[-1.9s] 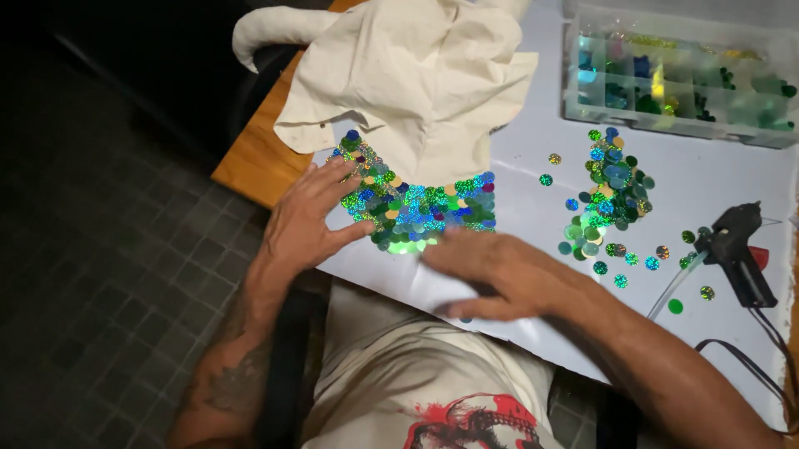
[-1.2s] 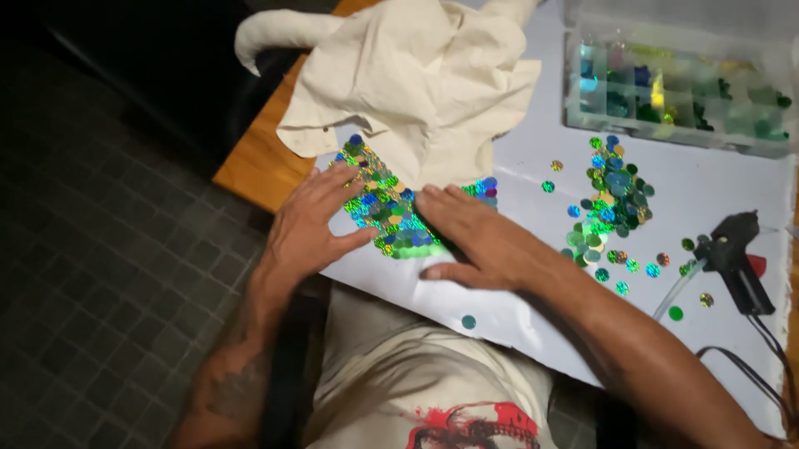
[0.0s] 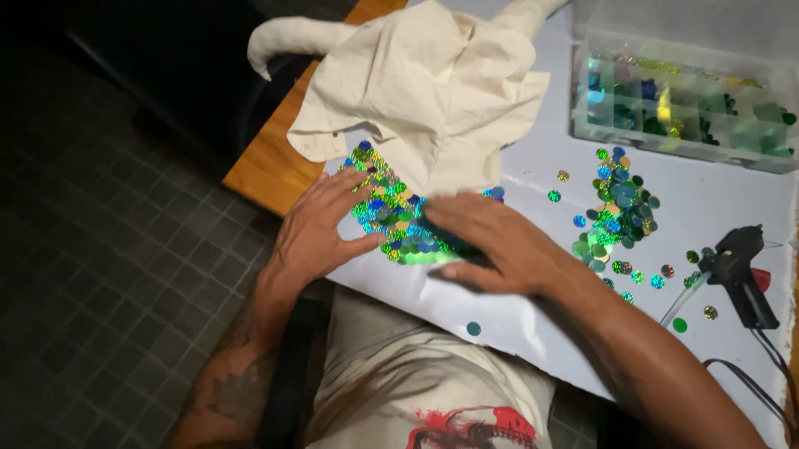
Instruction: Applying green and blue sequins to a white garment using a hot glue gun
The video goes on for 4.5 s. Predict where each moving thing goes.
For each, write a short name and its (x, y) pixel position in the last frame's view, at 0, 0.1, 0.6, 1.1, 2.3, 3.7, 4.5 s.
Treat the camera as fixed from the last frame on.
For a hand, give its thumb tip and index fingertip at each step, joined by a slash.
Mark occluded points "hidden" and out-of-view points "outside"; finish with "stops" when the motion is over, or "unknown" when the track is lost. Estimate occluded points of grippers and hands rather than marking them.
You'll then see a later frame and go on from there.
left hand: (385, 237)/(374, 188) (386, 237)/(374, 188) (387, 237)/(374, 188) (388, 238)/(375, 188) (363, 236)/(363, 191) (395, 266)/(392, 220) (463, 144)/(455, 100)
right hand: (442, 278)/(422, 220) (432, 287)/(415, 223) (430, 293)/(416, 224) (440, 293)/(427, 256) (538, 313)/(542, 239) (480, 277)/(492, 215) (464, 281)/(466, 217)

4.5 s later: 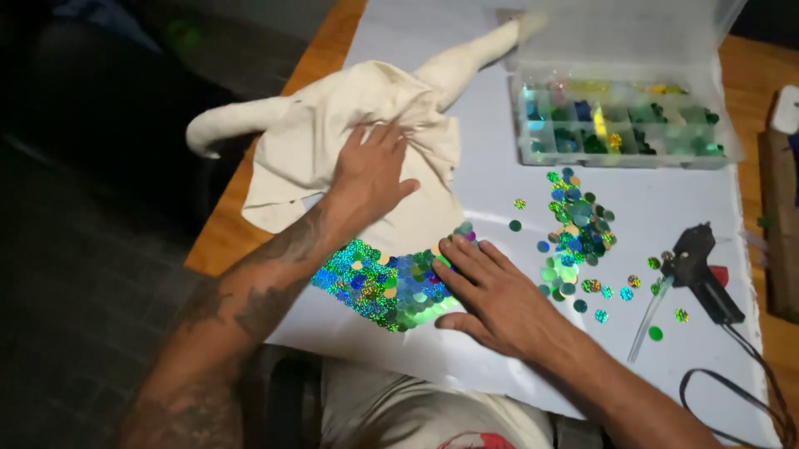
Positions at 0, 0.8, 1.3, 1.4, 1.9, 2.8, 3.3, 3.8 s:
black hot glue gun: (697, 266) (697, 266) (692, 264) (693, 260) (734, 227) (454, 224) (446, 225) (447, 222)
left hand: (419, 180)/(404, 139) (423, 217)/(437, 171) (416, 204)/(428, 176) (416, 213)/(427, 189) (408, 228)/(415, 210) (408, 229)/(416, 205) stops
right hand: (438, 324)/(430, 258) (467, 302)/(463, 243) (699, 322)/(733, 291) (698, 318)/(732, 276) (703, 241)/(720, 237) (447, 230)/(474, 272) (439, 224)/(467, 266) (444, 224)/(468, 265)

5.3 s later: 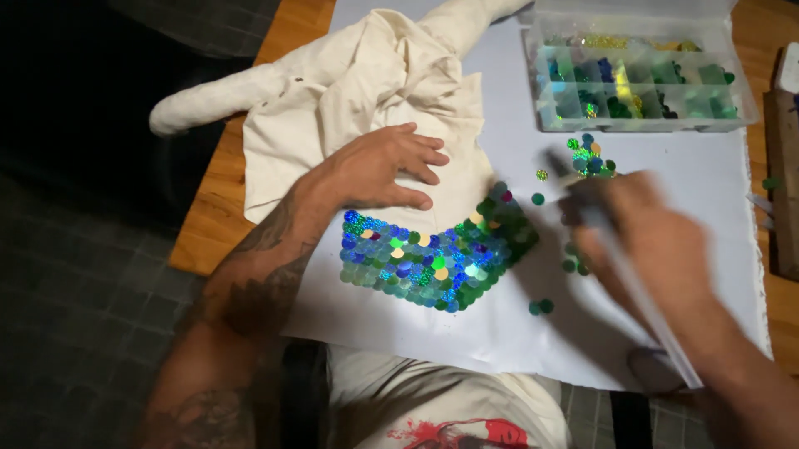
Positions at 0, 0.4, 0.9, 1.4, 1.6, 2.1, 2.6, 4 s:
white horned garment with sequins: (378, 151) (382, 137) (384, 135) (387, 138) (387, 145) stops
black hot glue gun: (592, 206) (719, 232) (724, 246) stops
round teal sequin: (534, 308) (534, 308) (538, 305) hidden hidden hidden (489, 249) (463, 232)
left hand: (429, 210)/(437, 185) (431, 200)/(437, 184) (439, 193)/(441, 180) (445, 178)/(446, 168) (463, 192)/(463, 177) (509, 263)/(513, 260) (481, 249)/(484, 251) (455, 238)/(459, 237)
right hand: (586, 235)/(595, 189) (711, 263)/(756, 227) (541, 324)/(544, 289) (539, 375)/(535, 352) (547, 391)/(533, 368) (501, 272)/(491, 269) (502, 258)/(496, 245) (469, 234)/(470, 233)

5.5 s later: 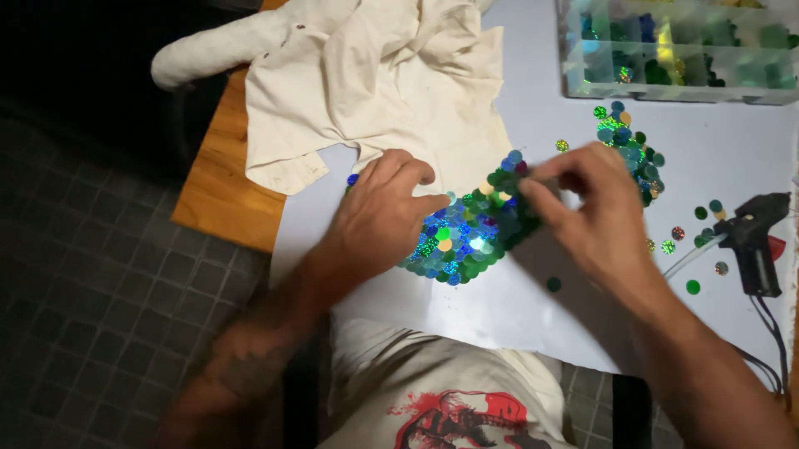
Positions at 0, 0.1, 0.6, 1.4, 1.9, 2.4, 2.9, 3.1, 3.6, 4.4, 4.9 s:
round teal sequin: (554, 284) (554, 284) (554, 284) (524, 239) (504, 211) (472, 193) (466, 199) (463, 202) (467, 196) (471, 187) (468, 171)
left hand: (414, 203)/(443, 202) (415, 204)/(447, 199) (413, 197)/(448, 205) (453, 239)/(467, 230) (497, 216)/(501, 208) (459, 198)/(466, 187) (447, 200)/(463, 183) (442, 192)/(455, 173) (455, 201)/(463, 197) (460, 197)/(471, 189) (450, 173)/(461, 166)
right hand: (522, 188)/(536, 183) (559, 204)/(572, 209) (570, 295)/(566, 265) (533, 352)/(529, 332) (509, 212)/(517, 169) (487, 195)/(493, 174) (469, 204)/(478, 164) (468, 200)/(479, 163) (472, 199)/(489, 158) (475, 208)/(507, 152) (470, 180)/(489, 117)

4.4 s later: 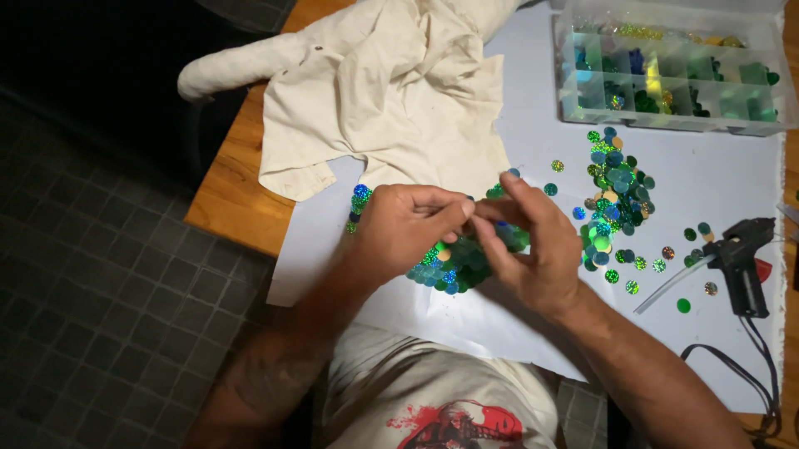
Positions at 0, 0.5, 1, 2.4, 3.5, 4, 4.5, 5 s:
black hot glue gun: (739, 258) (739, 258) (739, 258) (739, 258) (739, 258) (743, 241) (648, 209) (531, 201)
round teal sequin: (471, 201) (468, 186) (453, 210) hidden hidden hidden hidden hidden
left hand: (460, 208)/(471, 202) (451, 185)/(462, 180) (405, 201)/(429, 207) (420, 216)/(452, 209) (410, 208)/(410, 214) (379, 216)/(375, 242) (381, 222)/(368, 246) (382, 226)/(368, 248)
right hand: (473, 219)/(504, 168) (470, 193)/(489, 136) (462, 213)/(472, 167) (571, 218)/(588, 193) (758, 295)/(791, 270) (747, 276)/(777, 238) (620, 224)/(622, 256) (526, 208)/(535, 256)

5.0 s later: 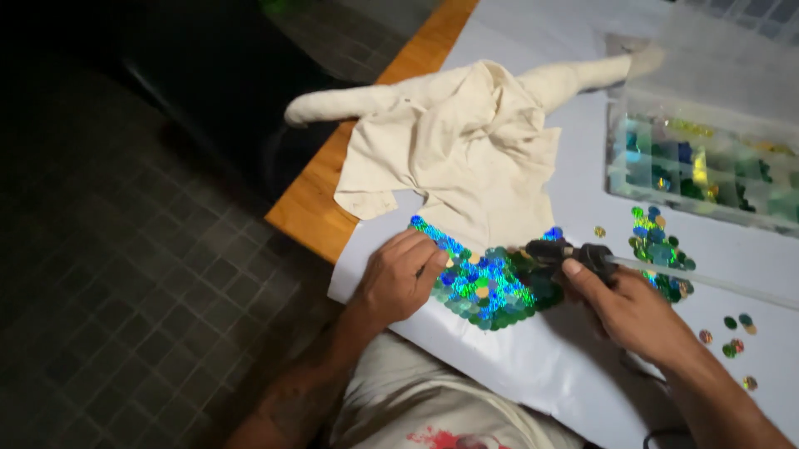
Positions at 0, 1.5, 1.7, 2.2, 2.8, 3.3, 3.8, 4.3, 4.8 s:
black hot glue gun: (577, 257) (559, 246) (562, 245) (565, 243) (570, 242) (570, 240) (575, 240) (716, 273) (785, 350)
left hand: (442, 254)/(424, 272) (442, 257)/(426, 274) (442, 256)/(427, 275) (442, 256)/(426, 276) (442, 256)/(426, 277) (441, 256)/(426, 276) (441, 256)/(426, 276) (432, 250)/(424, 273) (546, 282)/(539, 278)
right hand: (570, 265)/(573, 313) (544, 242)/(564, 298) (545, 244)/(565, 297) (548, 244)/(563, 294) (554, 242)/(570, 291) (557, 240)/(572, 288) (558, 241)/(576, 289) (705, 304)/(738, 287) (754, 397)/outside

